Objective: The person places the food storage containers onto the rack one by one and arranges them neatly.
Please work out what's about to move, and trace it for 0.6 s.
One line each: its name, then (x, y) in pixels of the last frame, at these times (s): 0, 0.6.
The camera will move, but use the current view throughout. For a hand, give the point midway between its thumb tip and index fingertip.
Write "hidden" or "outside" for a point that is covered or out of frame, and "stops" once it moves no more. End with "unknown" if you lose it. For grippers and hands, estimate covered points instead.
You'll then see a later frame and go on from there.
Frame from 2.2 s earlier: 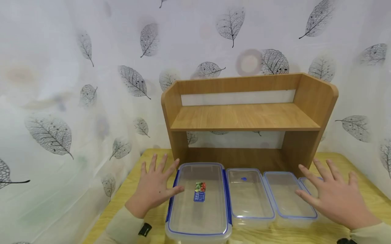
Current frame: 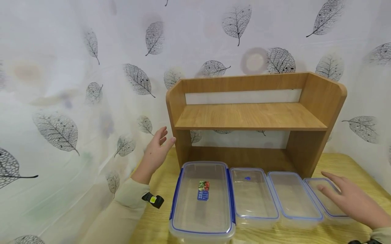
left hand: (170, 132) (172, 124)
right hand: (321, 179) (330, 182)

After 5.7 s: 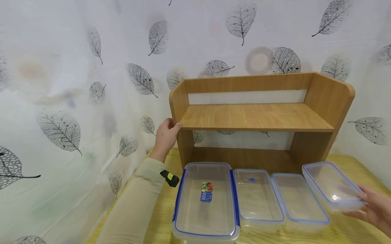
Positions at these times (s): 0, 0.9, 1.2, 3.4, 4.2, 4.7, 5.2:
small clear container with blue-rimmed lid: (332, 187) (328, 165) (327, 158) hidden (303, 119) stops
right hand: (353, 188) (349, 169) (348, 162) unknown

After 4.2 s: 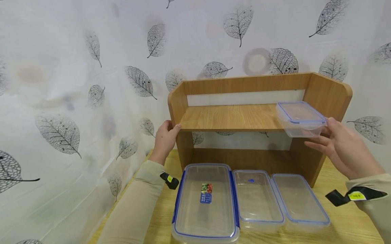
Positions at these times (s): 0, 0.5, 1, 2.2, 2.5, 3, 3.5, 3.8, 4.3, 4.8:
small clear container with blue-rimmed lid: (301, 119) (301, 119) (299, 119) (296, 115) (296, 114) (294, 112) (291, 110) stops
right hand: (321, 123) (325, 120) (308, 133) (300, 135) (299, 134) (296, 131) (294, 130) stops

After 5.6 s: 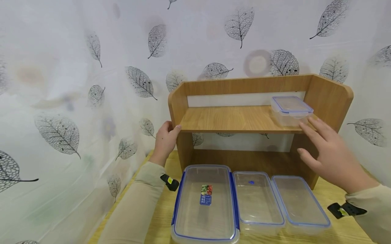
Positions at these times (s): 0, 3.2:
right hand: (300, 137) (314, 200)

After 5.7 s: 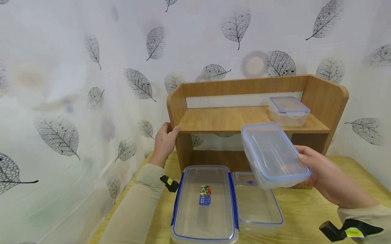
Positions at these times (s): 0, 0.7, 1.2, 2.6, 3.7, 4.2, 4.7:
medium clear container with light blue-rimmed lid: (274, 155) (254, 134) (243, 125) (237, 119) (235, 118) (231, 116) (227, 114)
right hand: (293, 153) (272, 129) (261, 121) (260, 113) (240, 140) (238, 136) (233, 132)

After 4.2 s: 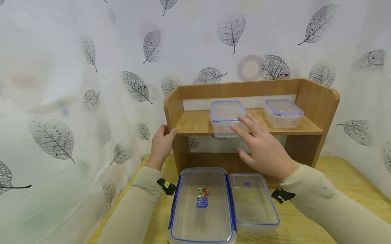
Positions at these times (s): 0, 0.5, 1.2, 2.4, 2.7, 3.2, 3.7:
medium clear container with light blue-rimmed lid: (228, 118) (224, 116) (221, 114) stops
right hand: (235, 137) (230, 134) (226, 130) (230, 131) (236, 139) (249, 152) (264, 174)

